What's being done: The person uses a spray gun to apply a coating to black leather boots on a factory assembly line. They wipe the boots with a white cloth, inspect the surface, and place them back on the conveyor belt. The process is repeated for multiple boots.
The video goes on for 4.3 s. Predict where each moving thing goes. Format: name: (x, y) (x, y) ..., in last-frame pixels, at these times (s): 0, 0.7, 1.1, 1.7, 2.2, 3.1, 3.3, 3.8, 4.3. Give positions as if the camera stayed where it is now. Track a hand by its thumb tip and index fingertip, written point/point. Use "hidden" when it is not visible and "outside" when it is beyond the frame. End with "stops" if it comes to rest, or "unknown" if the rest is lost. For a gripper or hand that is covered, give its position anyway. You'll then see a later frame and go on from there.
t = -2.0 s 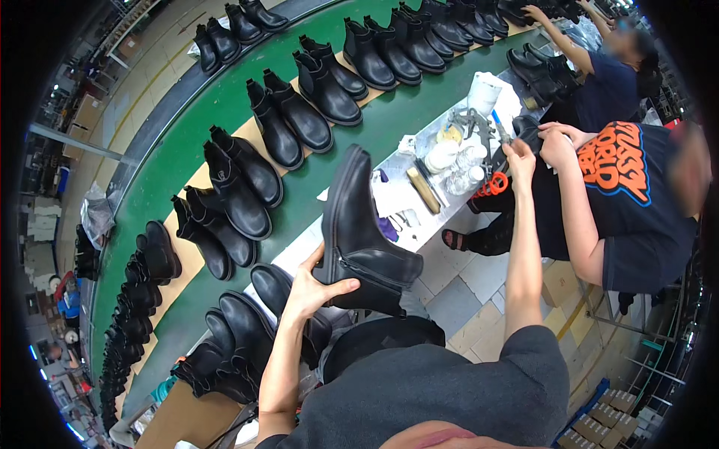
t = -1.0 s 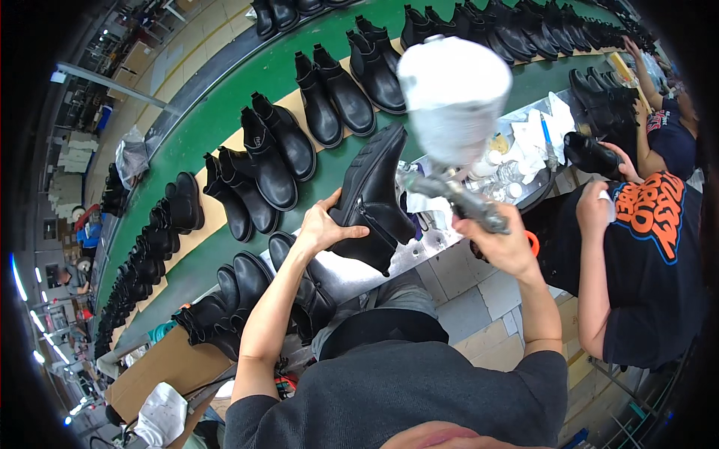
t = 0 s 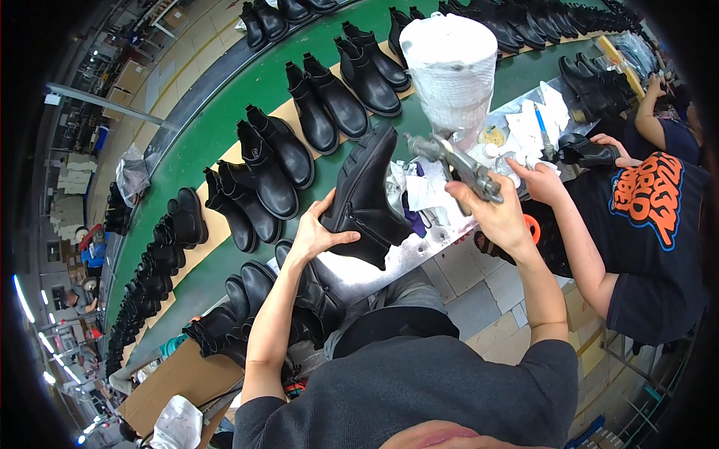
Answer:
spray gun with white cup: (452, 121) (416, 134) (464, 108) (455, 119) (452, 118) (325, 197) (284, 225) (246, 268) (294, 266)
black leather ankle boot: (366, 200) (360, 205) (361, 207) (354, 204) (353, 205) (321, 263) stops
black leather ankle boot: (315, 292) (315, 292) (315, 292) (315, 292) (315, 292) (310, 288) (301, 296) (295, 294) (298, 288)
left hand: (358, 239)/(336, 190) (353, 241)/(332, 197) (348, 246)/(335, 195) (342, 242)/(329, 194) (343, 244)/(329, 195) (317, 281)/(292, 271) (305, 301)/(290, 261) (298, 300)/(289, 260) (285, 279)/(286, 261)
right hand: (449, 189)/(456, 190) (427, 204)/(430, 197) (454, 169)/(456, 176) (445, 192)/(447, 176) (442, 184)/(449, 189) (396, 220)/(392, 218) (354, 247)/(360, 251) (340, 277)/(342, 259) (370, 294)/(363, 269)

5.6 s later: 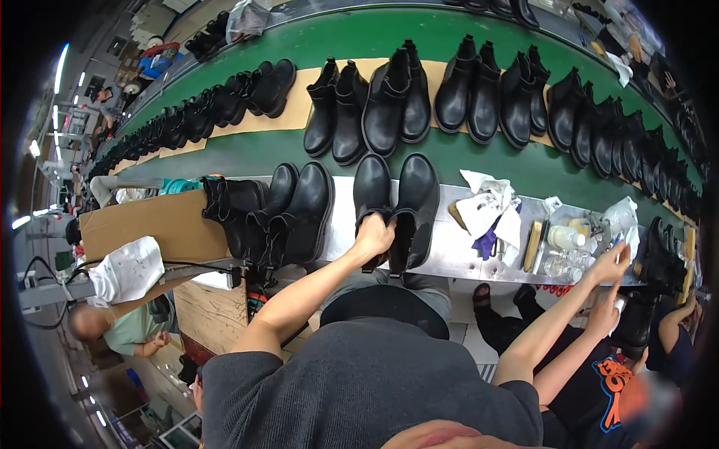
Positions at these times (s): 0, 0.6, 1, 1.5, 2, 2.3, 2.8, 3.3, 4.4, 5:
black leather ankle boot: (416, 211) (213, 89) (309, 58) (315, 80) stops
black leather ankle boot: (372, 202) (183, 108) (290, 76) (291, 81) stops
black leather ankle boot: (320, 112) (321, 120) (336, 122) (367, 187) (356, 194) (350, 207) (356, 213) (360, 212) (392, 208) (392, 205)
black leather ankle boot: (349, 116) (353, 129) hidden hidden hidden hidden hidden (339, 212) (365, 212) (358, 205)
left hand: (399, 221)/(390, 216) (168, 129)/(175, 121) (294, 53)/(289, 60) (272, 94)/(235, 80) (133, 400)/(153, 419) (144, 372)/(147, 402) (146, 377)/(126, 376) (338, 237)/(345, 224) (328, 195)/(356, 207) (339, 210)/(355, 197)
right hand: (616, 239)/(620, 245) (322, 106)/(329, 99) (362, 134)/(384, 118) (394, 164)/(395, 151) (375, 165)/(396, 151) (370, 186)/(389, 172) (389, 202)/(390, 198) (457, 168)/(459, 168) (448, 202)/(423, 205) (418, 206)/(427, 195)

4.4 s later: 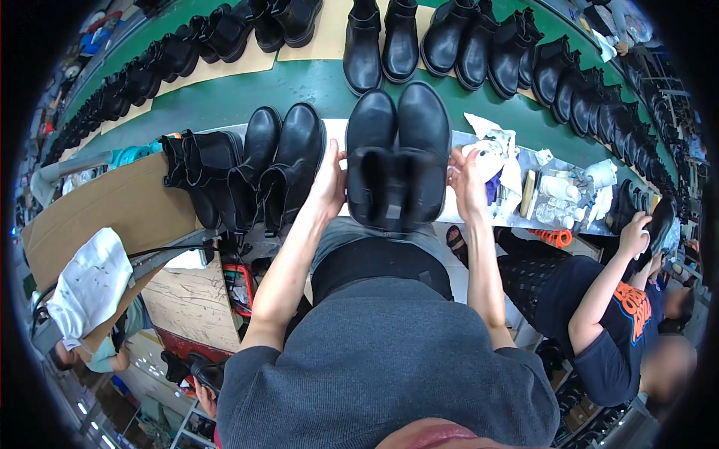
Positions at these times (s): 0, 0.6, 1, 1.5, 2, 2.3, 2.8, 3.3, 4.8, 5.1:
black leather ankle boot: (424, 152) (421, 148) (452, 172) (444, 154) (430, 79) (431, 149) (418, 179) (450, 206) (412, 159) (461, 129)
black leather ankle boot: (372, 157) (364, 149) (355, 168) (380, 152) (375, 77) (375, 144) (368, 172) (353, 199) (355, 154) (355, 154)
stained white cloth: (490, 146) (490, 146) (490, 146) (490, 146) (490, 146) (490, 146) (490, 146) (490, 146) (524, 251) (536, 230)
left hand: (332, 139)/(360, 152) (346, 155)/(358, 141) (380, 161)/(399, 153) (368, 163)/(354, 123) (345, 87)/(356, 106) (354, 135)/(363, 144) (390, 136)/(348, 114) (377, 126)/(364, 129) (400, 204)/(389, 173) (447, 170)/(426, 127)
right hand: (476, 148)/(439, 150) (445, 150)/(441, 139) (453, 157)/(433, 158) (458, 135)/(465, 138) (462, 95)/(439, 108) (459, 152)/(438, 142) (395, 146)/(430, 118) (433, 141)/(422, 149) (552, 248)/(552, 247) (564, 220)/(562, 213)

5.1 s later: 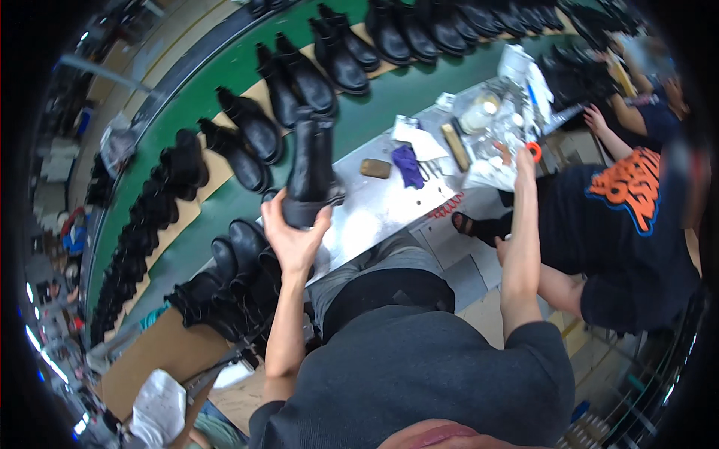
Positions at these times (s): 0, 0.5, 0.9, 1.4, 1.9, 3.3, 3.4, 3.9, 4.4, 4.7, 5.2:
black leather ankle boot: (311, 171) (320, 163) (328, 165) (320, 161) (312, 164) (301, 167) (301, 167) (307, 166) (304, 167) (302, 165) (310, 165)
stained white cloth: (492, 171) (483, 193) (378, 205) (351, 185) (340, 187) (315, 182) (312, 183) (318, 182) (312, 182) (318, 182) (327, 182)
left hand: (324, 211)/(287, 193) (340, 201)/(298, 181) (351, 202)/(310, 185) (346, 195)/(304, 182) (339, 196)/(297, 183) (324, 200)/(287, 185) (325, 200)/(287, 187) (332, 199)/(292, 185) (332, 198)/(290, 186) (326, 197)/(287, 186) (336, 197)/(295, 184)
right hand: (510, 139)/(504, 135) (506, 152)/(504, 137) (358, 179)/(341, 151) (338, 171)/(328, 149) (329, 174)/(317, 151) (316, 173)/(297, 154) (315, 172)/(298, 154) (319, 173)/(306, 152) (316, 174)/(303, 153) (308, 164)/(297, 152) (321, 175)/(309, 153)

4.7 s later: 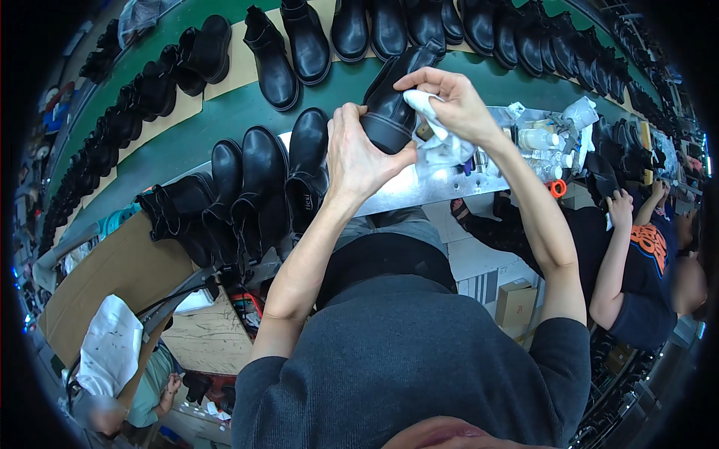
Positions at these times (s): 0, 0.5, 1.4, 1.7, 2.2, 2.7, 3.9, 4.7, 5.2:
black leather ankle boot: (395, 101) (402, 105) (399, 105) (390, 97) (357, 103) (358, 104) (357, 96) (391, 107) (396, 105)
stained white cloth: (438, 132) (456, 139) (438, 138) (413, 125) (455, 138) (436, 160) stops
white cloth: hidden hidden hidden hidden (486, 140) (499, 144) (517, 148) (454, 180) (437, 156)
left hand: (409, 145)/(364, 114) (416, 150)/(375, 116) (412, 151)/(369, 119) (408, 143)/(362, 114) (379, 141)/(336, 120) (381, 141)/(341, 118) (375, 134)/(333, 116) (411, 155)/(365, 123) (419, 156)/(370, 127)
right hand: (413, 105)/(400, 85) (424, 123)/(412, 92) (423, 123)/(406, 94) (402, 107)/(396, 86) (430, 126)/(436, 98) (502, 139)/(499, 132) (493, 170)/(506, 148) (424, 151)/(422, 127) (407, 130)/(416, 122)

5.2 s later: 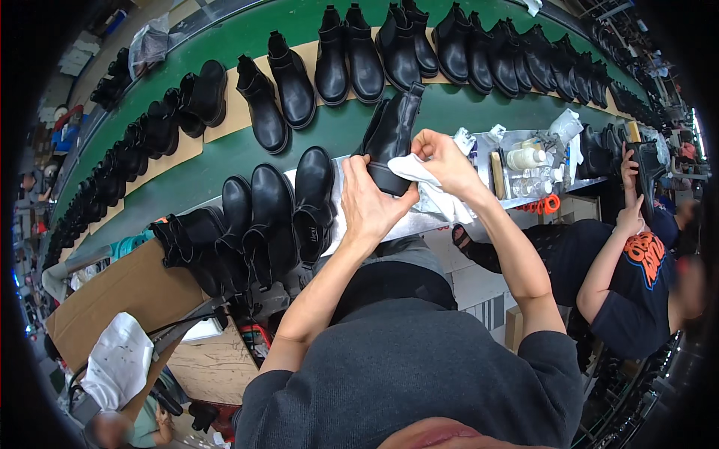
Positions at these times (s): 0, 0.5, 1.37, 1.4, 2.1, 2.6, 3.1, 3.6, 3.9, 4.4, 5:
black leather ankle boot: (392, 140) (390, 133) (358, 133) (360, 132) (376, 208) (362, 199) (342, 196) (323, 198) (362, 241) (350, 202) (137, 133)
black leather ankle boot: (312, 203) (312, 203) (312, 203) (312, 203) (312, 203) (312, 203) (308, 192) (261, 217) (299, 233) (329, 275) (94, 106)
stained white cloth: (429, 202) (429, 202) (429, 202) (429, 202) (465, 145) stops
white cloth: (430, 184) (429, 167) (487, 133) (489, 134) (489, 155) (495, 159) stops
left hand: (414, 185)/(368, 161) (410, 175)/(364, 154) (381, 177)/(342, 160) (379, 176)/(340, 161) (379, 256)/(354, 224) (327, 263)/(309, 244) (319, 210)/(311, 211) (297, 230)/(313, 218) (296, 232)/(311, 219) (283, 234)/(299, 220) (102, 188)/(106, 179)
right hand: (402, 163)/(410, 154) (405, 150)/(408, 146) (483, 130)/(487, 129) (495, 133)/(500, 131) (481, 172)/(478, 158) (388, 191)/(390, 184) (369, 198)/(368, 186) (422, 149)/(407, 138) (291, 179)/(287, 131) (252, 278)/(216, 230) (235, 115)/(239, 89)

